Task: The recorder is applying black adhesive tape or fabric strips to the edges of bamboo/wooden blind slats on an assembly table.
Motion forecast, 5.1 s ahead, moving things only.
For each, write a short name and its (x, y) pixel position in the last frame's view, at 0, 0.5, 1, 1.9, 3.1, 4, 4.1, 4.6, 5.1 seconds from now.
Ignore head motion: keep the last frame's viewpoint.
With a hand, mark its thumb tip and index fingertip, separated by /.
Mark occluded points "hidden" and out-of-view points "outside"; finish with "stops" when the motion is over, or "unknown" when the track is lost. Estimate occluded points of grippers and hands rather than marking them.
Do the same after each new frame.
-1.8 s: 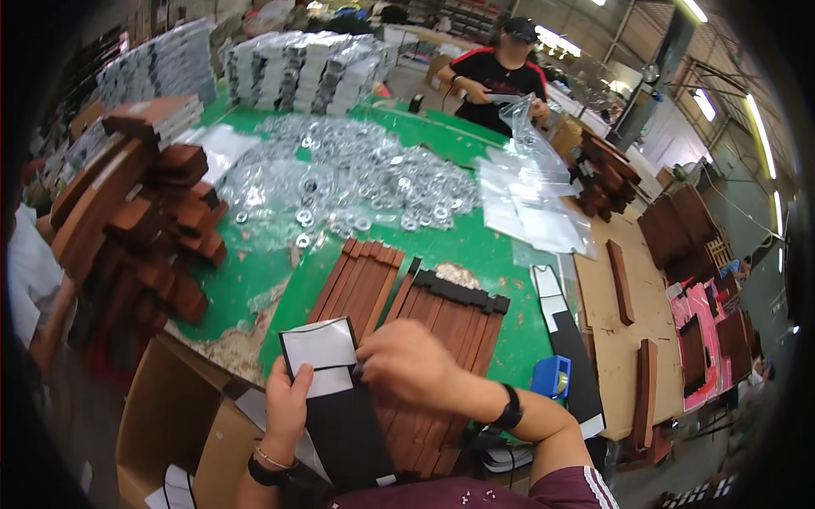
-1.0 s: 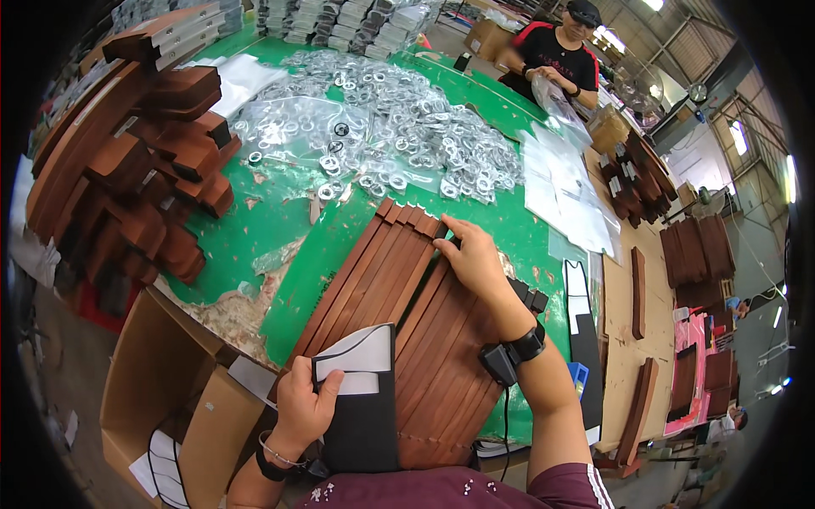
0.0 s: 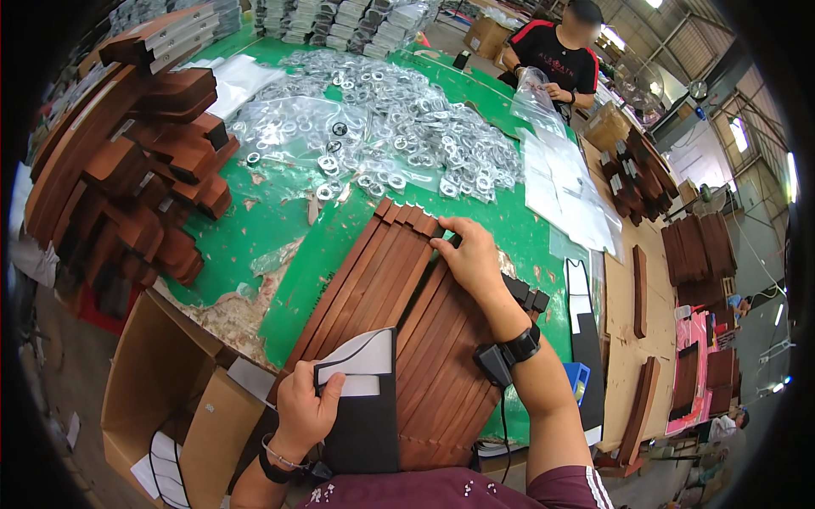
black adhesive pad sheet with white backing: (359, 402) (356, 406) (352, 402) (345, 400) stops
small black adhesive pad: (450, 238) (452, 237) (444, 261) hidden hidden hidden hidden hidden hidden
small black adhesive pad: hidden hidden hidden (444, 218) (432, 225) stops
left hand: (341, 375)/(322, 372) (335, 367)/(319, 366) (324, 345)/(341, 331) (309, 356)/(317, 337) (308, 370)/(310, 348) (311, 371)/(310, 349) stops
right hand: (434, 242)/(441, 225) (446, 246)/(451, 212) (387, 385)/(370, 371) (441, 225)/(449, 203) (429, 237)/(437, 208) (428, 237)/(437, 216) stops

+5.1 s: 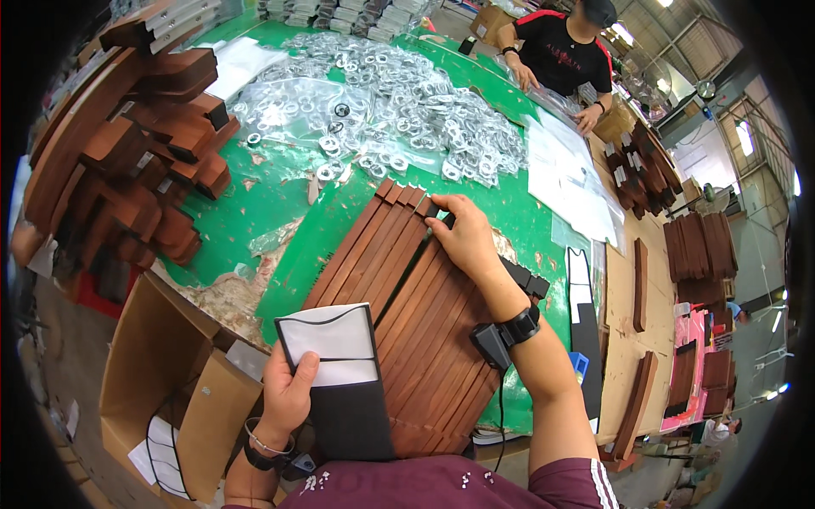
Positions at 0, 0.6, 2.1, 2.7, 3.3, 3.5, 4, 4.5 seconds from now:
black adhesive pad sheet with white backing: (340, 384) (354, 381) (359, 373) (385, 378) stops
small black adhesive pad: (432, 210) (446, 219) hidden hidden hidden hidden hidden hidden
small black adhesive pad: hidden hidden (440, 251) (434, 206) (430, 210) stops
left hand: (312, 354)/(313, 330) (324, 328)/(332, 307) (329, 350)/(318, 354) (364, 370)/(347, 372) (360, 371)/(343, 374) stops
right hand: (429, 220)/(436, 199) (448, 222)/(452, 186) (424, 267)/(446, 241) (429, 218)/(439, 200) stops

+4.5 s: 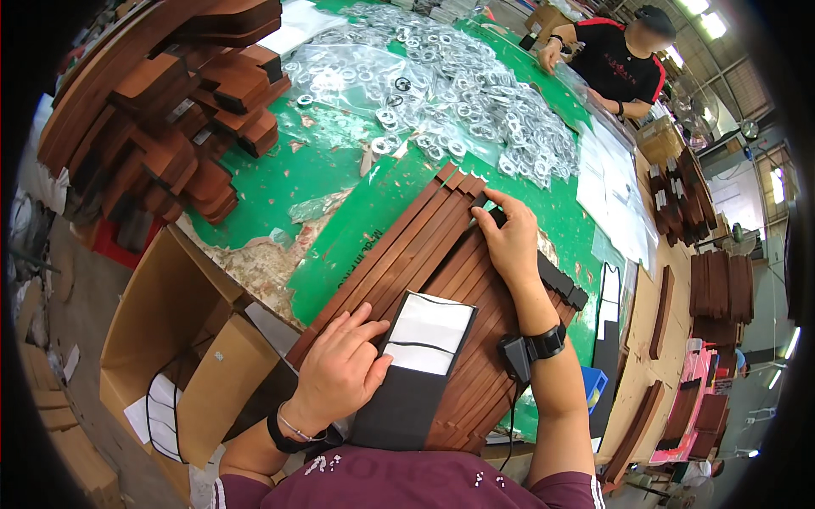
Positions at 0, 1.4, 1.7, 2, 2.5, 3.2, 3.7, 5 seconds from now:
black adhesive pad sheet with white backing: (414, 372) (402, 375) (392, 362) (411, 385) (414, 384) (414, 384) (414, 384) (375, 356)
small black adhesive pad: (480, 201) (491, 232) (491, 232) hidden hidden hidden hidden hidden
small black adhesive pad: hidden hidden (381, 372) (500, 178) (481, 186) (480, 187) (477, 188) (499, 254)
left hand: (386, 357)/(369, 359) (369, 321)/(379, 314) (359, 322)/(361, 309) (398, 353)/(390, 346) (398, 360)/(388, 356) (399, 361)/(387, 357) (399, 355)/(389, 351) (342, 314)/(353, 316)
right hand: (475, 211)/(486, 194) (399, 374)/(386, 359) (407, 382)/(399, 376) (483, 194)/(505, 171) (477, 194)/(486, 178) (477, 194)/(487, 179) (467, 206)/(484, 178) (389, 383)/(377, 365)

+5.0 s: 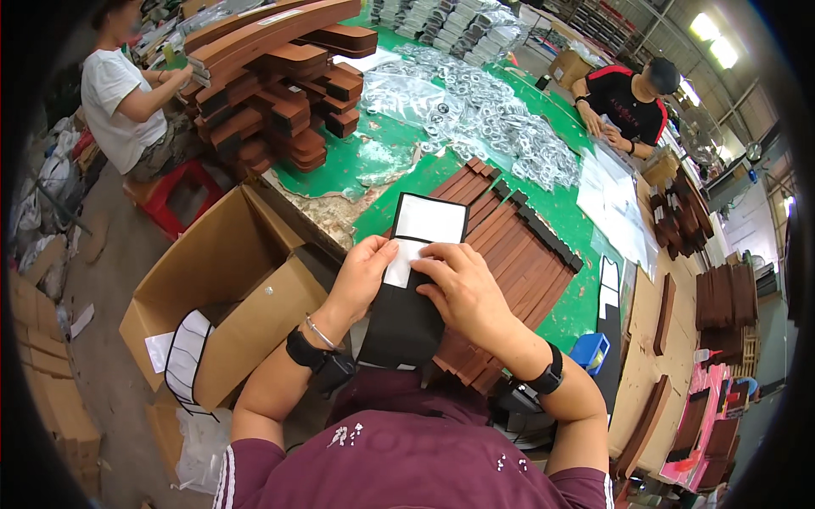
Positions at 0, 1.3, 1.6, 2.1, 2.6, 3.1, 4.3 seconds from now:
black adhesive pad sheet with white backing: (413, 282) (432, 310) (432, 310) (432, 310) (432, 310) (432, 310) (407, 283)
left hand: (394, 241)/(400, 249) (418, 287)/(409, 282) stops
right hand: (424, 289)/(419, 265) (481, 178)/(493, 166) (480, 178)/(490, 163) (476, 180)/(483, 165) (475, 180)/(481, 166) (473, 183)/(484, 156) (461, 220)/(472, 200)

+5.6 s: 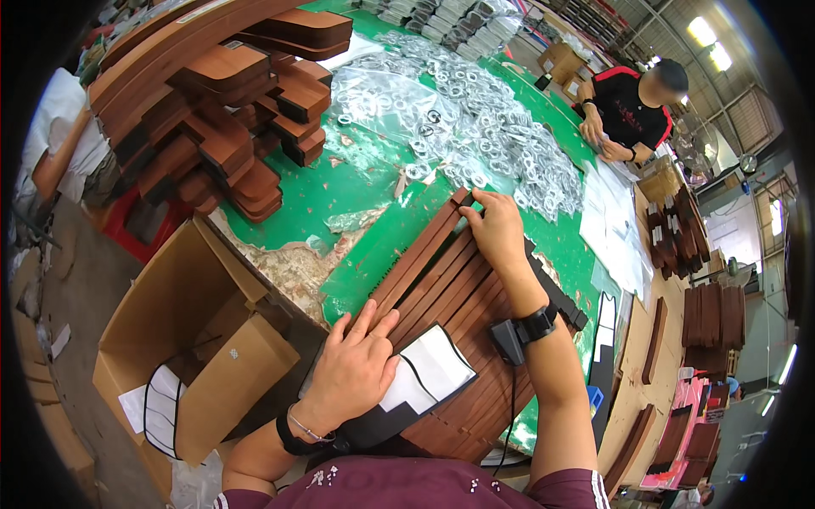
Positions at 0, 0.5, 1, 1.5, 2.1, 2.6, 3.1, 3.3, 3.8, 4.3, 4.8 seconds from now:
black adhesive pad sheet with white backing: (410, 387) (410, 387) (410, 387) (410, 387) (410, 387) (400, 357) (385, 364) (382, 370) (380, 364) (403, 388) (402, 389)
small black adhesive pad: (467, 200) (469, 201) (465, 200) (464, 200) (483, 206) (496, 225) (496, 225) (496, 225) (496, 225) (496, 225) hidden
small black adhesive pad: hidden hidden hidden hidden hidden hidden hidden hidden (420, 386) (548, 279) (517, 210)
left hand: (394, 360)/(381, 358) (394, 359)/(382, 354) (393, 360)/(381, 356) (393, 359)/(381, 352) (407, 352)/(398, 340) (385, 317)/(385, 296) (355, 306)/(374, 307) (352, 315)/(379, 317) (350, 307)/(371, 310) (405, 362)/(391, 357) (400, 370)/(387, 364)
right hand: (461, 210)/(473, 191) (464, 211)/(477, 195) (461, 210)/(474, 194) (460, 212)/(471, 189) (474, 216)/(495, 188) (421, 376)/(411, 351) (425, 373)/(418, 359) (424, 377)/(420, 364) (427, 401)/(421, 397) (530, 295)/(557, 261) (514, 213)/(522, 192)

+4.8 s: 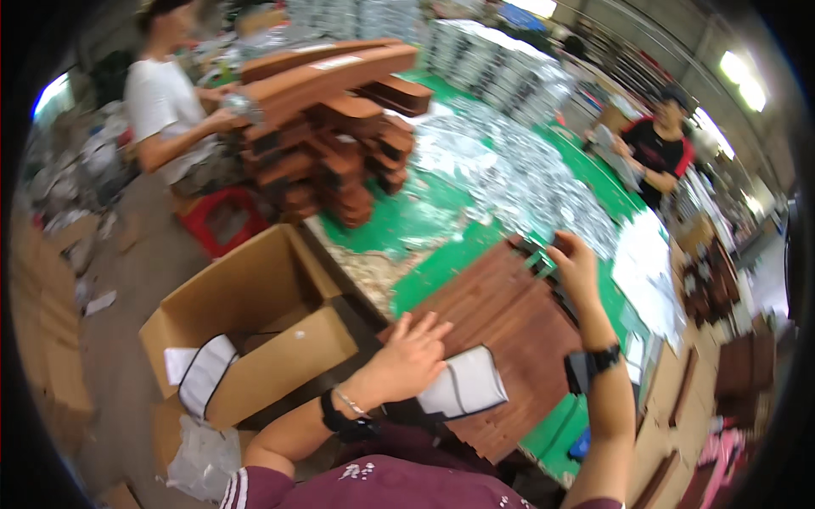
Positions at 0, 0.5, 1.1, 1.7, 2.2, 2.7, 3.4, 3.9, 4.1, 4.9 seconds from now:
small black adhesive pad: (550, 248) (517, 242) (507, 238) (502, 233) stops
left hand: (442, 367)/(432, 359) (430, 362)/(419, 355) stops
right hand: (548, 250)/(555, 234) (509, 247)/(520, 233) (500, 247)/(513, 231) (495, 243)/(508, 231) (494, 242)/(506, 229) (494, 240)/(506, 229) (496, 235)/(506, 222) (496, 236)/(505, 225) (496, 236)/(505, 225) (494, 240)/(509, 219)

